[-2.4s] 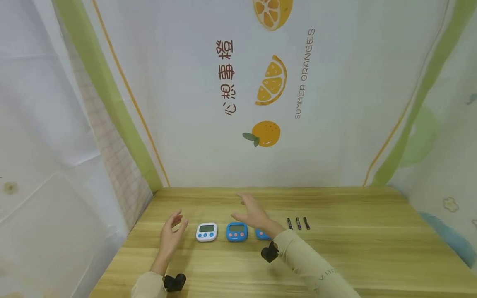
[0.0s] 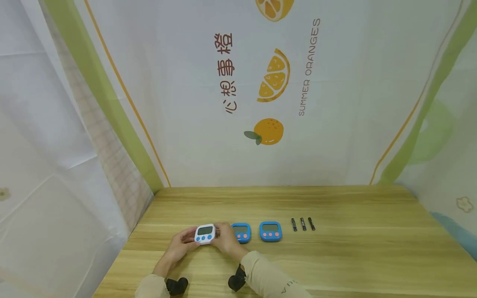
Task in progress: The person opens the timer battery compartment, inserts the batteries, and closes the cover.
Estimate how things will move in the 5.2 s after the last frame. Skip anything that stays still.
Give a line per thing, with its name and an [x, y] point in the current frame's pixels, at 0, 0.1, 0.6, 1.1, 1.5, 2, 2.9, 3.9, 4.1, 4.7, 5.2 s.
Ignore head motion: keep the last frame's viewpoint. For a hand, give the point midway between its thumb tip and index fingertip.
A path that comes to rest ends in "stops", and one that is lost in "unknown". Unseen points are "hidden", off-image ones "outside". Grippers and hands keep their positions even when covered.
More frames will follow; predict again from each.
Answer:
white digital timer: [205, 234] [205, 232] [217, 216] [242, 206] [267, 205] [272, 212] [267, 213] [267, 210] [265, 212] [264, 218] [264, 219]
white battery cover: hidden hidden hidden hidden hidden hidden hidden [274, 207] [273, 210] [271, 218] [272, 219]
left hand: [195, 236] [195, 234] [206, 218] [230, 210] [253, 208] [259, 212] [256, 211] [259, 210] [259, 211] [257, 215] [257, 215]
right hand: [208, 234] [207, 232] [220, 216] [246, 205] [271, 204] [279, 210] [273, 211] [271, 212] [269, 214] [266, 213] [264, 214]

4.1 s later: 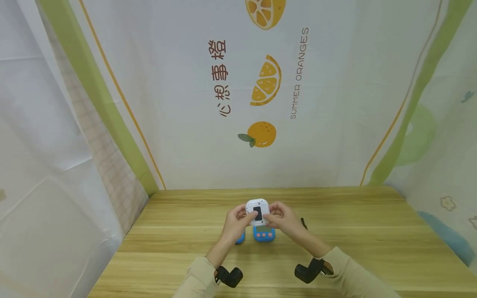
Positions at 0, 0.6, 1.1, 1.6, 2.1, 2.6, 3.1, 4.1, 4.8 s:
white digital timer: [258, 212] [256, 218] [257, 219] [257, 220] [255, 221] [254, 224] [246, 221] [239, 219] [240, 219]
white battery cover: [265, 210] [264, 218] [264, 219] [265, 220] [266, 221] [266, 219] [272, 236] [270, 262] [270, 261]
left hand: [252, 211] [250, 215] [250, 215] [251, 216] [249, 217] [248, 221] [239, 219] [233, 216] [234, 217]
right hand: [261, 214] [258, 213] [257, 214] [257, 217] [258, 214] [261, 215] [266, 230] [264, 257] [290, 223]

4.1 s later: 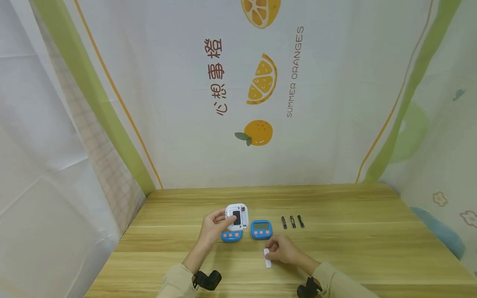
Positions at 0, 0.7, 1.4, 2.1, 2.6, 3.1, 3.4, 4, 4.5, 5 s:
white digital timer: [236, 217] [238, 217] [238, 218] [239, 220] [240, 220] [242, 220] [242, 219] [242, 219] [242, 221] [245, 222]
black AAA battery: [301, 221] [301, 220] [300, 220] [303, 218] [290, 207] [265, 209] [255, 218] [250, 217] [250, 219] [253, 219]
right hand: [262, 254] [287, 220] [296, 221] [299, 220] [285, 209] [261, 209] [251, 217] [247, 220] [246, 224] [249, 219]

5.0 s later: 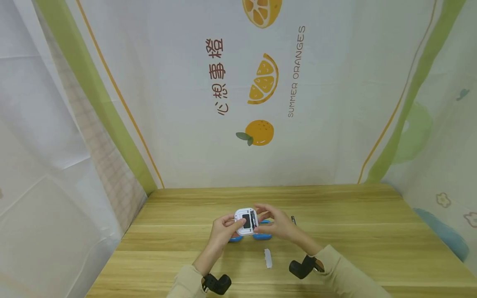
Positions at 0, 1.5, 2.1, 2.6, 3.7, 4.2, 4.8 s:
white battery cover: [268, 258] [268, 258] [268, 259] [268, 259] [268, 231] [259, 226] [259, 226]
right hand: [250, 219] [253, 223] [263, 253] [263, 259] [263, 227] [255, 220] [256, 222]

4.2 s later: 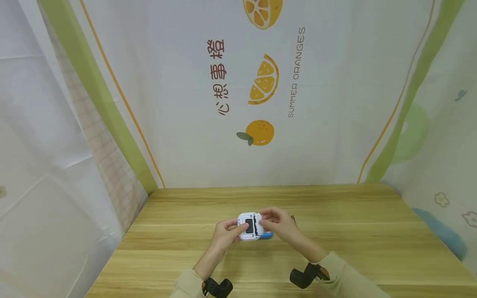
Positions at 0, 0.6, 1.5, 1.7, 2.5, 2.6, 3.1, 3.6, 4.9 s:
white digital timer: [249, 226] [250, 227] [253, 228] [253, 227] [251, 222] [251, 222] [255, 227] [252, 229] [209, 223]
left hand: [243, 224] [244, 224] [248, 226] [247, 225] [245, 222] [245, 223] [248, 231] [243, 228] [201, 226]
right hand: [256, 219] [256, 221] [256, 225] [255, 224] [256, 227] [256, 226] [258, 223] [255, 228] [212, 225]

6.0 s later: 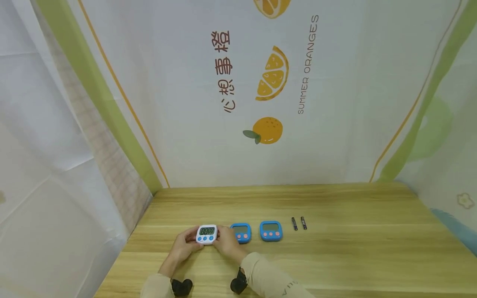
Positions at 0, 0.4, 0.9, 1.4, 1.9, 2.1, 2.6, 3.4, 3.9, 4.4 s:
blue digital timer: [241, 233] [241, 233] [241, 233] [241, 233] [242, 233] [241, 234] [240, 231] [260, 218] [266, 222] [266, 226]
left hand: [197, 237] [197, 237] [196, 233] [222, 229] [229, 234] [230, 234] [229, 231] [246, 216] [254, 221] [252, 221]
right hand: [209, 237] [209, 235] [214, 229] [235, 219] [239, 230] [239, 232] [239, 229] [260, 213] [269, 214] [267, 217]

